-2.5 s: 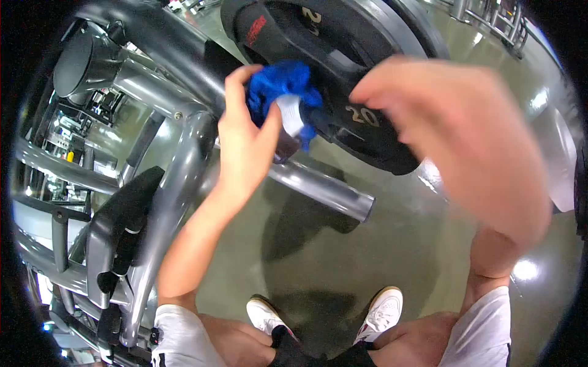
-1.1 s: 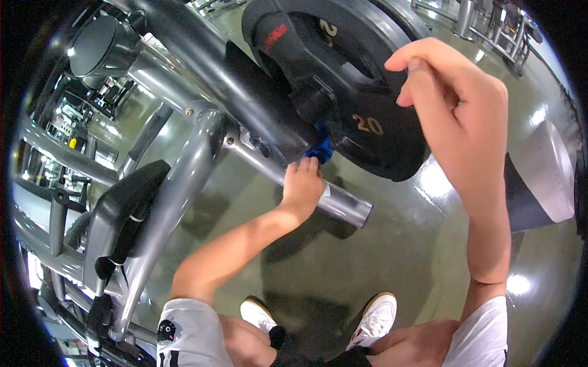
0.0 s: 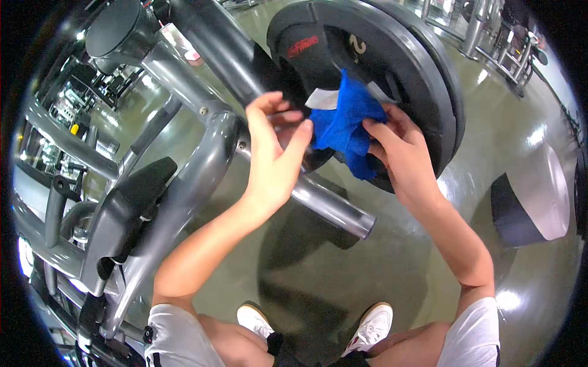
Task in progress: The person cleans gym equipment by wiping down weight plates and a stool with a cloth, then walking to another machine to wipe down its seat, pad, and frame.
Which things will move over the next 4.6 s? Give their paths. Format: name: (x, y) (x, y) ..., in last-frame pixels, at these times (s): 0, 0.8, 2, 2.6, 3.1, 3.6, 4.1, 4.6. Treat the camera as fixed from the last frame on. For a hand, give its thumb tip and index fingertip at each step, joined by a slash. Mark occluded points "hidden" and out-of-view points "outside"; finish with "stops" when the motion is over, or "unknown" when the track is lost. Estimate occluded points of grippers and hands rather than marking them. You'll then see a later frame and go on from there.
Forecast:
blue cleaning cloth: (347, 124) (350, 58) (352, 117) (332, 76) (375, 88) (356, 68) (385, 108) (375, 160)
left hand: (307, 122)/(287, 98) (344, 84)/(349, 53) (342, 118)/(353, 91) (339, 77)/(318, 56) (372, 117)/(383, 92) (357, 87)/(360, 66) (380, 131)/(392, 100) (367, 187)/(374, 163)
right hand: (363, 121)/(362, 109) (343, 195)/(329, 185) (340, 224)/(347, 217) (326, 228)/(325, 226) (333, 227)/(334, 228) (329, 227)/(331, 228) (327, 231)/(329, 231) (325, 236)/(328, 230)

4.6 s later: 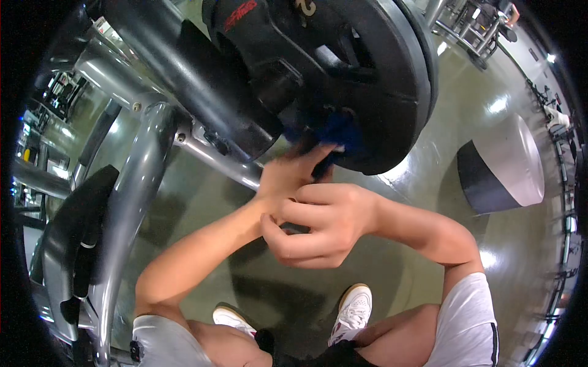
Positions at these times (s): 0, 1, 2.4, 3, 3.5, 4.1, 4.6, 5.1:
blue cleaning cloth: (333, 136) (342, 118) outside outside outside outside (457, 87) (427, 105)
left hand: (326, 168)/(332, 139) (319, 158)/(331, 106) outside outside outside outside (465, 86)/(461, 96) (458, 112)/(433, 119)
right hand: (282, 236)/(284, 229) (379, 11)/outside (466, 290)/(464, 261) (481, 250)/(464, 220) (509, 91)/(494, 87) (448, 63)/(439, 73) (447, 67)/(450, 87) (426, 96)/(424, 110)

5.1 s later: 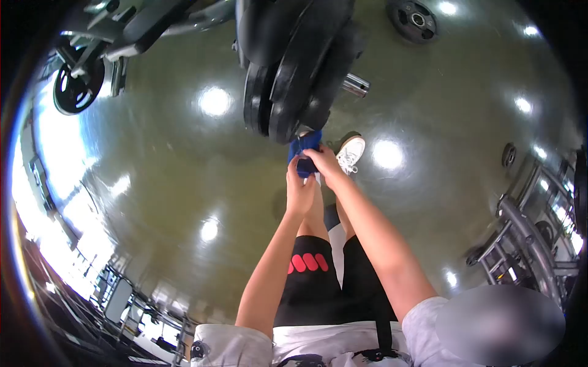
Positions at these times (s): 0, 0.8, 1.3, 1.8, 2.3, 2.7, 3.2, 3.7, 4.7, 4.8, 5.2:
blue cleaning cloth: (305, 150) (382, 72) (329, 111) (368, 77) (346, 83) (367, 39) (321, 40) (310, 114) (305, 170) (313, 175) (342, 121)
left hand: (308, 175)/(294, 154) (328, 163)/(332, 156) (316, 155)/(316, 149) (315, 158)/(322, 154) (316, 162)/(320, 152) (292, 111)/(284, 106) (285, 119)/(282, 110) (282, 159)/(292, 160) (287, 201)/(292, 197) (295, 208)/(300, 202) (352, 211)/(355, 205)
right hand: (306, 148)/(305, 149) (386, 69)/(408, 53) (312, 134)/(312, 116) (364, 84)/(390, 61) (339, 106)/(339, 80) (363, 35)/(377, 12) (315, 73)/(306, 51) (315, 118)/(311, 89) (300, 177)/(292, 174) (312, 177)/(302, 173) (350, 144)/(348, 131)

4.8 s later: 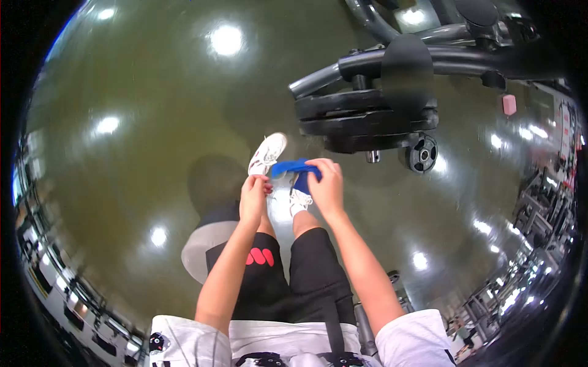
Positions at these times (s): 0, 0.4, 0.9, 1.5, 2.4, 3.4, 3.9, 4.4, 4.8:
blue cleaning cloth: (296, 172) (351, 161) (246, 250) (232, 281) (242, 260) (205, 275) (203, 276) (238, 272) (228, 281)
left hand: (261, 180)/(269, 180) (303, 221)/(307, 219) (233, 265)/(238, 259) (235, 305)/(221, 303) (252, 290)/(258, 289) (241, 297)/(242, 292) (216, 285)/(203, 286) (257, 286)/(243, 286) (242, 288)/(231, 292)
right hand: (312, 173)/(310, 165) (353, 179)/(358, 172) (245, 276)/(246, 272) (215, 291)/(214, 286) (240, 273)/(236, 264) (221, 269)/(214, 261) (200, 278)/(190, 279) (248, 280)/(232, 278) (229, 285)/(217, 288)

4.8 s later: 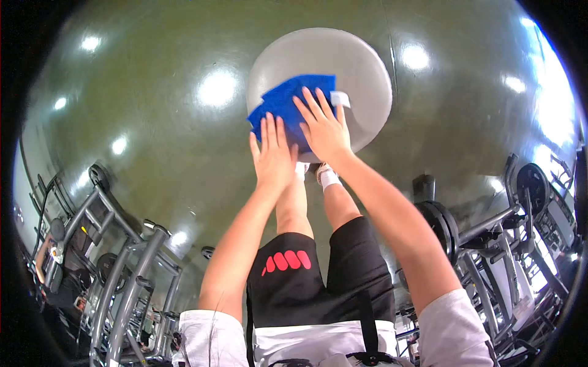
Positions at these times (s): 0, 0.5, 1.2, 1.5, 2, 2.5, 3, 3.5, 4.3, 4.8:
blue cleaning cloth: (292, 110) (324, 61) (310, 137) (275, 115) (318, 64) (347, 110) (330, 123) (277, 108) (345, 104) (300, 140)
left hand: (293, 146)/(276, 119) (326, 97)/(311, 52) (315, 174)/(306, 145) (278, 162)/(263, 134) (316, 91)/(308, 57) (327, 142)/(342, 119) (299, 156)/(320, 132) (279, 138)/(258, 113) (341, 138)/(359, 118) (294, 179)/(290, 151)
right hand: (304, 125)/(297, 98) (336, 76)/(348, 48) (320, 174)/(322, 147) (283, 129)/(272, 107) (337, 73)/(342, 47) (359, 132)/(372, 111) (347, 162)/(349, 131) (289, 131)/(281, 108) (358, 142)/(374, 119) (308, 182)/(319, 154)

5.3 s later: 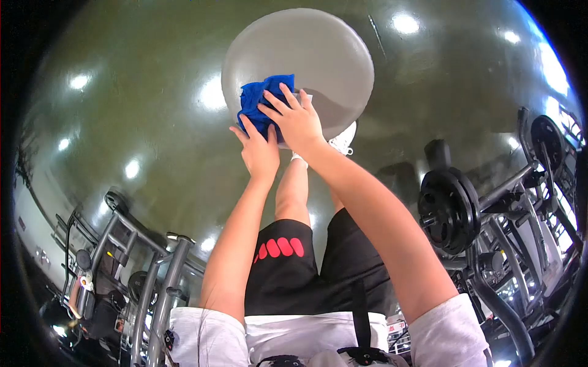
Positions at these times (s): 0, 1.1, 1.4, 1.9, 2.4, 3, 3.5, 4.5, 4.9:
blue cleaning cloth: (265, 103) (482, 256) (492, 312) (529, 303) hidden hidden hidden hidden hidden
left hand: (271, 128)/(238, 118) (480, 254)/(481, 238) (506, 295)/(512, 282) (543, 297)/(550, 289) unknown
right hand: (277, 122)/(262, 103) (468, 279)/(479, 274) (490, 319)/(501, 315) (511, 309)/(517, 306) unknown

